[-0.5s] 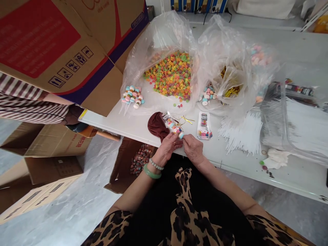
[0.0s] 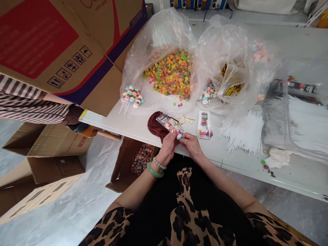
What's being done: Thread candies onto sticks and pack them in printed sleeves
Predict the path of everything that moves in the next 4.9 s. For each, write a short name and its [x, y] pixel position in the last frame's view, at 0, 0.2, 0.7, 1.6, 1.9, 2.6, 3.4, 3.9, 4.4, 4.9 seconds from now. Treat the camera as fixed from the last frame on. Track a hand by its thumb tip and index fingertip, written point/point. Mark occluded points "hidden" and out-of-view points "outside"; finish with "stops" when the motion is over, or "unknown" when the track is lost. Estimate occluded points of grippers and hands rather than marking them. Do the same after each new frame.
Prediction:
candy skewer in printed sleeve: [171, 126] [174, 127] [175, 127] [173, 126] [179, 126] [176, 125] [176, 123] [174, 125] stops
left hand: [178, 130]/[179, 133] [178, 130]/[178, 131] [179, 130]/[180, 129] [182, 132]/[181, 133] [180, 131]/[183, 133] [183, 132]/[184, 136] [179, 134]/[180, 135] [183, 136]/[182, 139] [177, 128]/[178, 130] [184, 132]/[184, 131]
right hand: [179, 139]/[182, 141] [181, 139]/[183, 139] [182, 139]/[184, 140] [180, 137]/[184, 143] [184, 132]/[187, 139] [184, 132]/[186, 138] [182, 134]/[185, 139] [184, 133]/[185, 139] [183, 134]/[182, 140] [183, 131]/[185, 139]

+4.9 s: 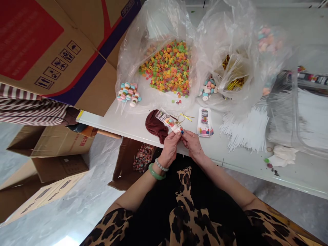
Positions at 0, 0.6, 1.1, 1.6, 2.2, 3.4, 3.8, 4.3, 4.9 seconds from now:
candy skewer in printed sleeve: [172, 124] [174, 122] [169, 122] [170, 128] [174, 125] [167, 126] [169, 124] [163, 128] [163, 124]
left hand: [183, 132]/[183, 131] [185, 130]/[186, 131] [179, 130]/[177, 131] [171, 125]/[176, 128] [179, 134]/[178, 133] [172, 135]/[172, 138] [176, 136]/[176, 138] [175, 133]/[176, 136] [172, 131]/[174, 135]
right hand: [182, 130]/[184, 139] [182, 130]/[187, 138] [178, 139]/[181, 142] [179, 140]/[181, 142] [182, 133]/[185, 140] [178, 138]/[177, 142] [179, 136]/[180, 141] [177, 137]/[177, 142] [176, 142]/[175, 145]

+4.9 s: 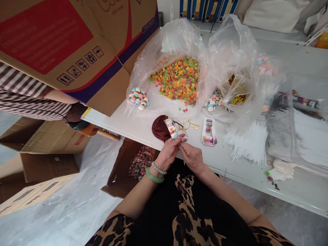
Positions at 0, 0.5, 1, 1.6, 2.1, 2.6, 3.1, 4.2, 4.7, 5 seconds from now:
candy skewer in printed sleeve: [172, 129] [175, 136] [186, 137] [172, 129] [184, 129] [184, 133] hidden [137, 163] hidden hidden
pastel candy skewer: hidden hidden hidden hidden hidden hidden hidden hidden [142, 104] [159, 112]
gold twist tie: hidden hidden [194, 125] [192, 124] [179, 137] [178, 141] hidden hidden hidden hidden
left hand: [181, 137]/[182, 140] [183, 147]/[185, 149] [186, 146]/[184, 152] [170, 137]/[170, 142] [181, 138]/[178, 143] [179, 139]/[177, 147] [176, 152]/[170, 154] [136, 163]/[134, 165] [135, 119]/[138, 121] [162, 132]/[164, 135]
right hand: [183, 147]/[181, 151] [178, 148]/[181, 156] [183, 136]/[183, 137] [199, 124]/[194, 124] [181, 139]/[176, 139] [177, 145]/[177, 137] [175, 152]/[177, 158] [162, 160]/[165, 160] [163, 140]/[162, 142] [158, 122]/[157, 125]

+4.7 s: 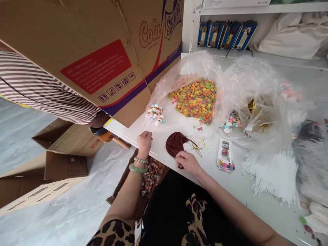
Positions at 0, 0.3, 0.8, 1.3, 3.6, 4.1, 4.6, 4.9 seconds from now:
pastel candy skewer: [159, 120] [175, 129] [176, 139] [199, 159] hidden hidden [261, 148] [238, 147]
clear printed sleeve: hidden hidden hidden [229, 155] [229, 160] [225, 167] [232, 164] [227, 168]
left hand: [152, 133]/[153, 136] [176, 150]/[177, 153] [164, 130]/[167, 129] [200, 151]/[197, 150] [237, 169]/[229, 165] [227, 167]/[221, 166] [226, 154]/[222, 150] [232, 169]/[226, 167]
right hand: [177, 158]/[176, 161] [173, 140]/[172, 143] [184, 151]/[182, 154] [205, 171]/[204, 174] unknown

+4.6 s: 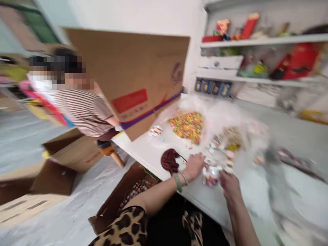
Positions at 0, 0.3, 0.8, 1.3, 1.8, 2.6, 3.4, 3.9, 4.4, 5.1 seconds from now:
pastel candy skewer: [230, 161] [211, 156] [202, 158] [197, 153] [189, 157] [189, 161] [192, 156] [192, 154] [192, 162] [190, 165]
clear printed sleeve: [211, 174] [202, 169] [188, 163] [184, 164] [182, 165] [182, 167] [185, 162] [182, 158] [176, 153] [175, 151]
left hand: [208, 166]/[205, 163] [207, 172]/[204, 173] [192, 156]/[190, 161] [189, 157]/[187, 161] [181, 151]/[180, 158] unknown
right hand: [218, 172]/[222, 176] [204, 165]/[207, 168] [193, 166]/[194, 167] [186, 164]/[190, 164] [184, 169]/[187, 167] [184, 171]/[186, 169] [190, 166]/[190, 167] [191, 164]/[192, 166] [201, 173]/[198, 176] [203, 177]/[196, 173]

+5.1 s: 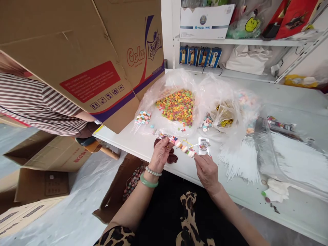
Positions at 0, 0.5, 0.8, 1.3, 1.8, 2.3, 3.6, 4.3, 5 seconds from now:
pastel candy skewer: [184, 149] [184, 147] [182, 149] [183, 148] [181, 150] [181, 150] [179, 149] [176, 151] [175, 149]
clear printed sleeve: [166, 138] [167, 140] [167, 140] [163, 136] [168, 139] [169, 139] [173, 143] [169, 144] [169, 144]
left hand: [169, 137]/[167, 139] [172, 140]/[172, 142] [169, 139]/[169, 142] [170, 139]/[169, 141] [174, 142]/[173, 143] [177, 144]/[176, 144] [176, 146]/[179, 150] [169, 141]/[169, 141] [174, 145]/[174, 146]
right hand: [198, 160]/[191, 156] [195, 158]/[193, 161] [194, 159]/[192, 162] [196, 159]/[192, 159] [190, 161]/[190, 163] [190, 160]/[188, 163] [186, 157]/[185, 160] [185, 159]/[186, 160] [186, 158]/[183, 161]

